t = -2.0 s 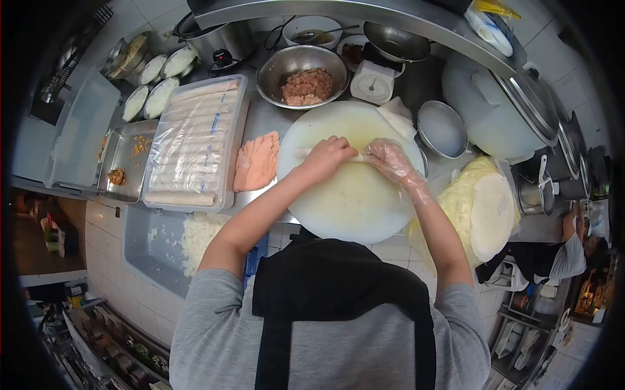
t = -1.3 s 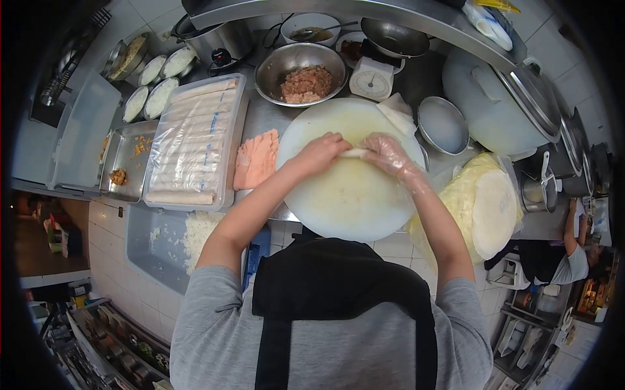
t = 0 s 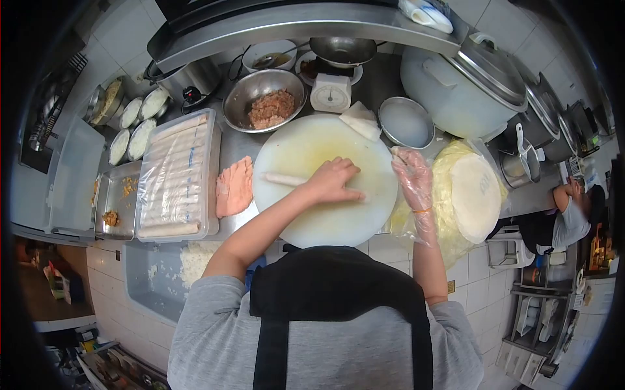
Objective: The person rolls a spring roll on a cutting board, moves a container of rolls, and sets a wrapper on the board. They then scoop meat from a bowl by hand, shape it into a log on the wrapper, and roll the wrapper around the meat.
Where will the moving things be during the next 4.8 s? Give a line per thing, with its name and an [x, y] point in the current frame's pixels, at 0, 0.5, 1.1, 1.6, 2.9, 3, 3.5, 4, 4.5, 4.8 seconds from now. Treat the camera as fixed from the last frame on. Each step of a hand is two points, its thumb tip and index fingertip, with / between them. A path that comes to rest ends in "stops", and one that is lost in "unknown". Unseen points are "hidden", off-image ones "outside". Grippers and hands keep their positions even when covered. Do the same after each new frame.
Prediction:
spring roll: [312, 185] [348, 161] [348, 164] [347, 166] [351, 163] [352, 161] [349, 152] [344, 165] [341, 149] [339, 151]
left hand: [358, 201]/[356, 174] [357, 174]/[359, 156] [385, 152]/[384, 150] [384, 159]/[377, 161] [378, 175]/[385, 159] [374, 174]/[379, 160] [381, 162]/[379, 150] [268, 156]/[318, 159] [363, 159]/[359, 158] [360, 150]/[362, 141]
right hand: [394, 164]/[397, 152] [398, 173]/[401, 158] [362, 164]/[362, 139] [370, 165]/[369, 143] [353, 178]/[350, 156] [353, 176]/[354, 156] [363, 153]/[359, 121] [396, 151]/[384, 138] [368, 143]/[365, 113] [349, 184]/[341, 155]

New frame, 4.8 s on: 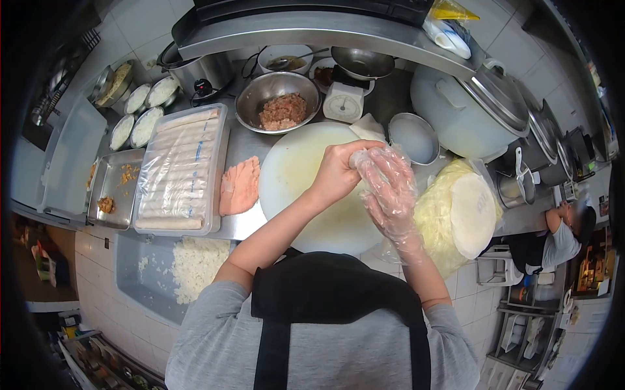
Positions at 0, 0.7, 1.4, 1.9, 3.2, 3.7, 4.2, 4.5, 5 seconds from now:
spring roll: [358, 162] [361, 148] [370, 161] [368, 167] [346, 195] [277, 173] [168, 140] [167, 135] [168, 131]
left hand: [378, 162]/[381, 154] [383, 163]/[379, 130] [383, 171]/[378, 167] [384, 181]/[384, 176] [388, 189]/[391, 181] [288, 138]/[283, 120] [150, 258]/[149, 239] [147, 292]/[146, 280] [145, 180]/[146, 170]
right hand: [365, 193]/[362, 166] [362, 175]/[363, 165] [376, 190]/[377, 168] [389, 186]/[385, 169] [358, 196]/[364, 170] [294, 141]/[287, 128] [188, 145]/[185, 134] [173, 133]/[168, 125] [176, 132]/[168, 123]

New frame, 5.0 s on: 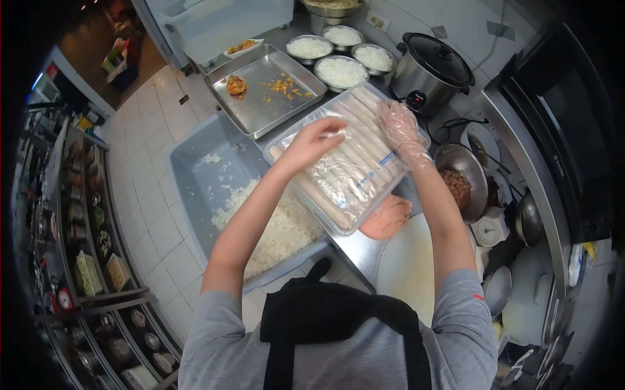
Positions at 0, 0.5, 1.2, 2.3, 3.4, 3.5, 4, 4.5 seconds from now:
spring roll: [376, 109] [383, 111] [383, 113] [394, 118] stops
left hand: [341, 138]/[345, 128] [365, 107]/[363, 104] [410, 161]/[422, 141] [463, 314]/[474, 306] [476, 350]/[480, 346] [474, 352]/[478, 350] [475, 353]/[478, 351] [504, 339]/[498, 356]
right hand: [382, 118]/[382, 103] [404, 131]/[409, 122] [467, 195]/[471, 189] [456, 365]/[469, 364] [479, 363]/[480, 360] [479, 363]/[477, 361] [479, 361]/[475, 363] [465, 387]/[469, 384]

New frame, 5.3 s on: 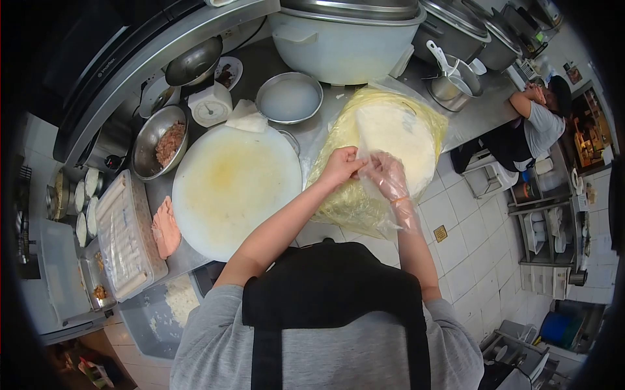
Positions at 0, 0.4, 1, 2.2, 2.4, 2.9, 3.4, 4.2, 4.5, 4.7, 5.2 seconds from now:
round spring roll wrapper: [393, 146] [382, 159] [264, 185] [249, 194] [228, 195] [224, 167] [226, 187] [218, 174] [221, 202] [202, 162] [235, 193]
thin stack of round wrappers: [397, 146] [406, 145] [403, 127] [387, 125] stops
left hand: [365, 163]/[367, 158] [328, 164]/[331, 164] [215, 204]/[218, 201] [204, 248]/[203, 226] [200, 173]/[184, 150] [182, 166]/[186, 155] [171, 198]/[167, 181] [170, 209]/[164, 196] [192, 180]/[188, 144] [139, 126]/[147, 120] [189, 211]/[184, 195]
right hand: [367, 168]/[372, 160] [447, 135]/[437, 134] [427, 113]/[431, 108] [265, 169]/[270, 162] [228, 159]/[229, 155] [259, 169]/[259, 155] [251, 138]/[252, 137] [255, 144]/[256, 142] [191, 168]/[190, 165] [254, 92]/[240, 100] [260, 159]/[258, 154]

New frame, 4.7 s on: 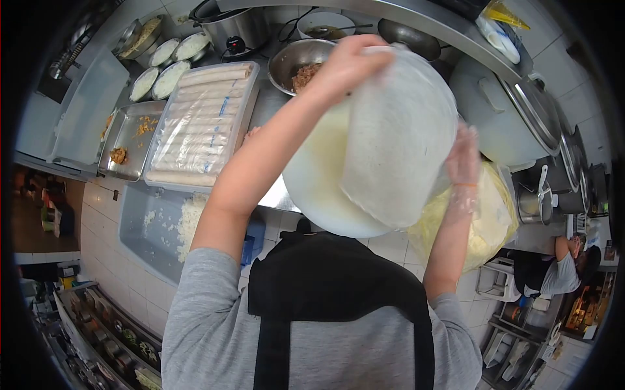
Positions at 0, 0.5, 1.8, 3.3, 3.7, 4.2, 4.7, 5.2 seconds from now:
round spring roll wrapper: [398, 136] [352, 167] [351, 160] [354, 168] stops
left hand: [393, 59]/[392, 59] [307, 152]/[311, 134] [304, 137]/[314, 125] [300, 158]/[298, 141] [304, 138]/[299, 123] [288, 86]/[274, 78] [287, 88]/[274, 80] unknown
right hand: [475, 130]/[447, 116] [402, 160]/[401, 154] [405, 165]/[404, 169] [407, 166]/[414, 170] [404, 140]/[412, 138] [301, 87]/[302, 68] [306, 75]/[302, 66] [298, 68]/[297, 65]

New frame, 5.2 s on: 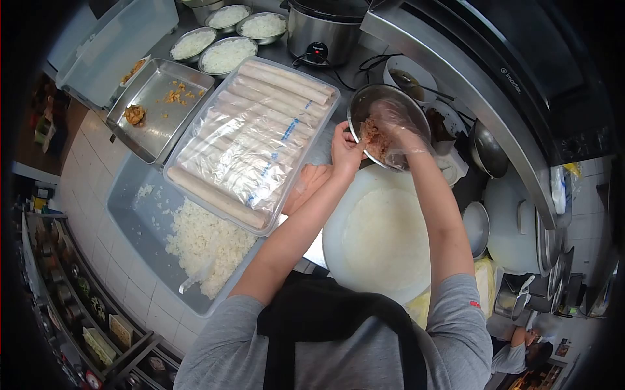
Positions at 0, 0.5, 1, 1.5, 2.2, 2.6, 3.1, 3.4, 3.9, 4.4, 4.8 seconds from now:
handful of ground meat: hidden hidden hidden hidden [380, 150] [405, 133] [458, 141] [479, 145] stops
right hand: [377, 117]/[375, 111] [381, 153]/[375, 150] [362, 145]/[367, 142] [374, 157]/[386, 152] [376, 160]/[381, 156] [408, 120]/[398, 113] [494, 135]/[499, 127] [475, 148]/[471, 137] [501, 136]/[506, 128] [507, 159]/[508, 159] [499, 146]/[502, 143]

